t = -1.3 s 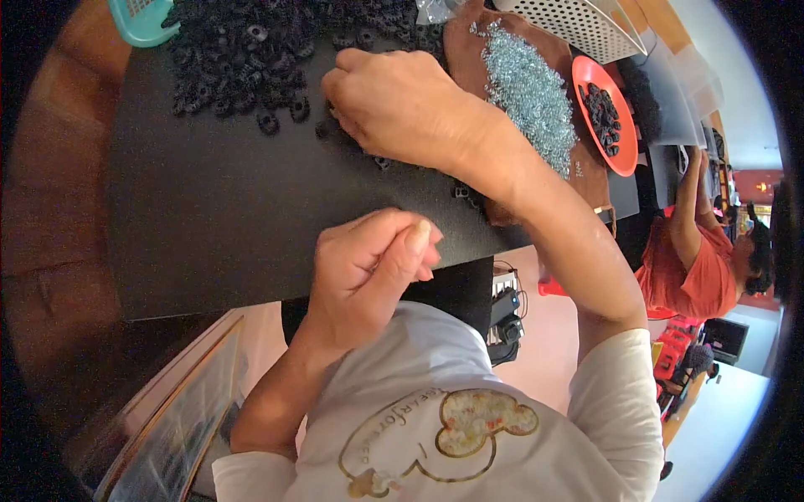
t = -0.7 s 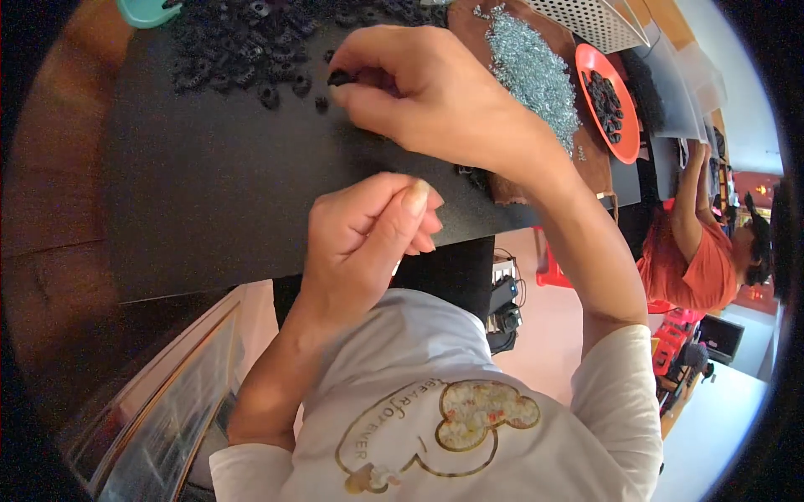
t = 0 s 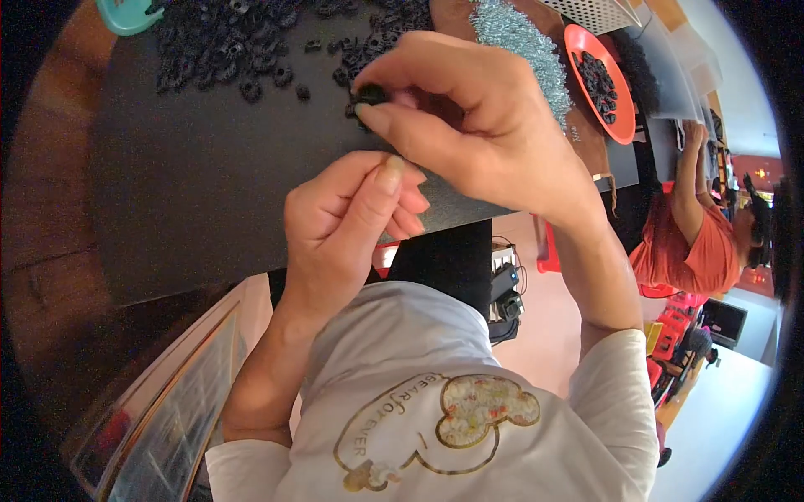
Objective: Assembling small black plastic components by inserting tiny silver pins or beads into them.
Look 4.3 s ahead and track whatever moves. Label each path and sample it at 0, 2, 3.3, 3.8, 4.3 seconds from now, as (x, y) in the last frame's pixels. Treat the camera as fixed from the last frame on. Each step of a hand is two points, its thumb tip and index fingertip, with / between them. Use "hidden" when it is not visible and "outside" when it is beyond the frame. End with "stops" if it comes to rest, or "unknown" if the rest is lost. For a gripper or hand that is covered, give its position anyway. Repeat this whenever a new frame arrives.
black oval plastic housing: (369, 95) (407, 137) (389, 170) (387, 178) (396, 178)
left hand: (394, 171)/(417, 185) (392, 171)/(414, 168) (359, 169)/(386, 170) (367, 175)/(390, 178) (377, 173)/(396, 180)
right hand: (390, 123)/(381, 95) (427, 153)/(409, 131) (431, 184)/(420, 153) (548, 153)/(546, 138) (531, 128)/(522, 103)

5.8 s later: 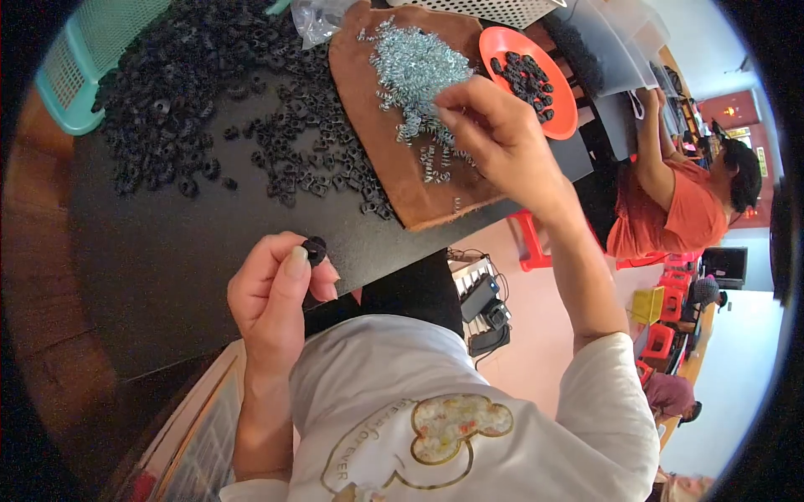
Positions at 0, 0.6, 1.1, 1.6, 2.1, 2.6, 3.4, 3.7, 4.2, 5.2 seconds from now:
small black plastic plunger: (230, 183) (230, 183) (230, 183) (230, 183) (230, 183) (225, 177) (322, 201) (322, 214) (323, 238) (337, 247)
tiny silver spring: hidden hidden (328, 256) (326, 254) (324, 253) (323, 252) (312, 252) (309, 250) hidden hidden
right hand: (455, 122)/(452, 109) (475, 225)/(470, 210) (331, 229)/(334, 230) (302, 240)/(293, 212) (287, 233)/(299, 234) (242, 181)/(250, 166) (333, 215)/(334, 204) (352, 225)/(333, 205) (338, 255)/(321, 238) (352, 255)/(349, 247)

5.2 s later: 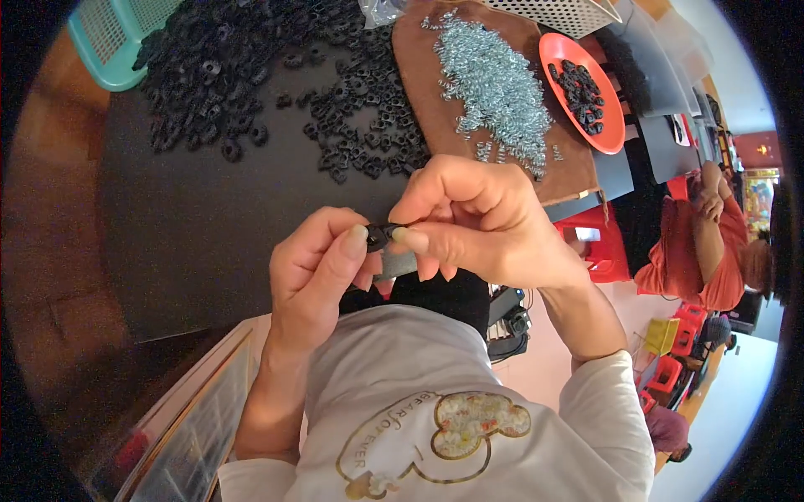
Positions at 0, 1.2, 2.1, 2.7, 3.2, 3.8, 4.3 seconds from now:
black oval plastic housing: (374, 237) (382, 242) (377, 237) (379, 220) (389, 234) (528, 142) hidden
small black plastic plunger: (393, 231) (391, 239) (380, 227) (385, 206) hidden hidden hidden
left hand: (354, 236)/(376, 236) (377, 245)/(381, 250) (374, 244)/(385, 244) (374, 231)/(387, 236) (369, 233)/(386, 245) (368, 243)/(390, 249) (368, 248)/(388, 255)
right hand: (407, 240)/(405, 232) (411, 243)/(413, 246) (401, 231)/(402, 228) (389, 243)/(389, 216) (391, 254)/(397, 208) (514, 166)/(535, 122) (537, 116)/(535, 96)

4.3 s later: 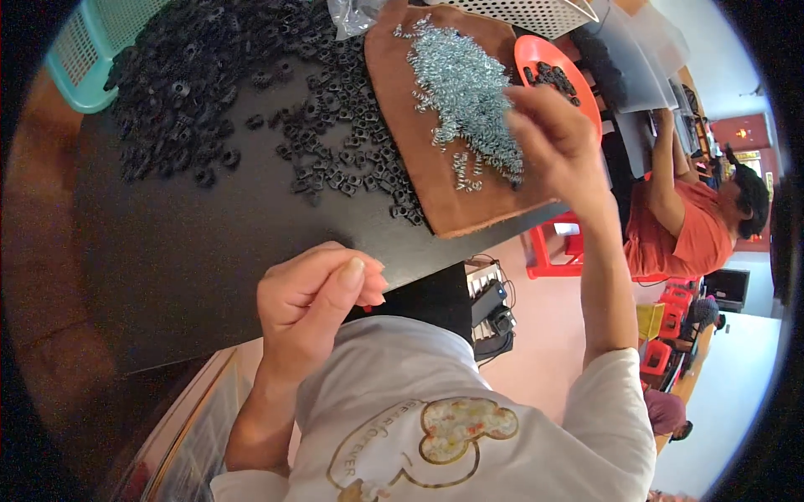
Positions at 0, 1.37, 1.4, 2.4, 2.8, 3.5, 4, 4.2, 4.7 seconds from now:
black oval plastic housing: hidden hidden hidden (355, 243) (329, 279) (337, 279) (338, 279) (336, 278) hidden
left hand: (352, 262)/(372, 267) (348, 224)/(370, 224) (334, 222)/(358, 217) (323, 237)/(348, 237) (306, 263)/(338, 270) (308, 267)/(339, 273) (308, 269)/(340, 272) (309, 265)/(340, 270) (373, 219)/(389, 231)
right hand: (512, 122)/(509, 102) (342, 184)/(315, 120) (345, 200)/(317, 130) (371, 255)/(368, 230) (458, 216)/(459, 203) (495, 178)/(494, 168) (500, 179)/(500, 165) (490, 173)/(492, 164) (507, 174)/(503, 166)

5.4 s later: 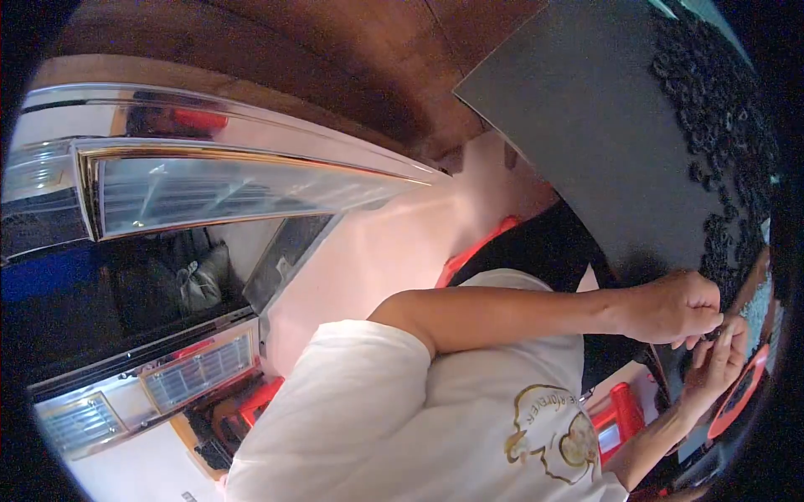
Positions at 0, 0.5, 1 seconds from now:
left hand: (718, 319)/(695, 337) (718, 312)/(700, 328) (698, 306)/(688, 322)
right hand: (732, 326)/(727, 327) (723, 334)/(722, 324) (708, 333)/(705, 330)

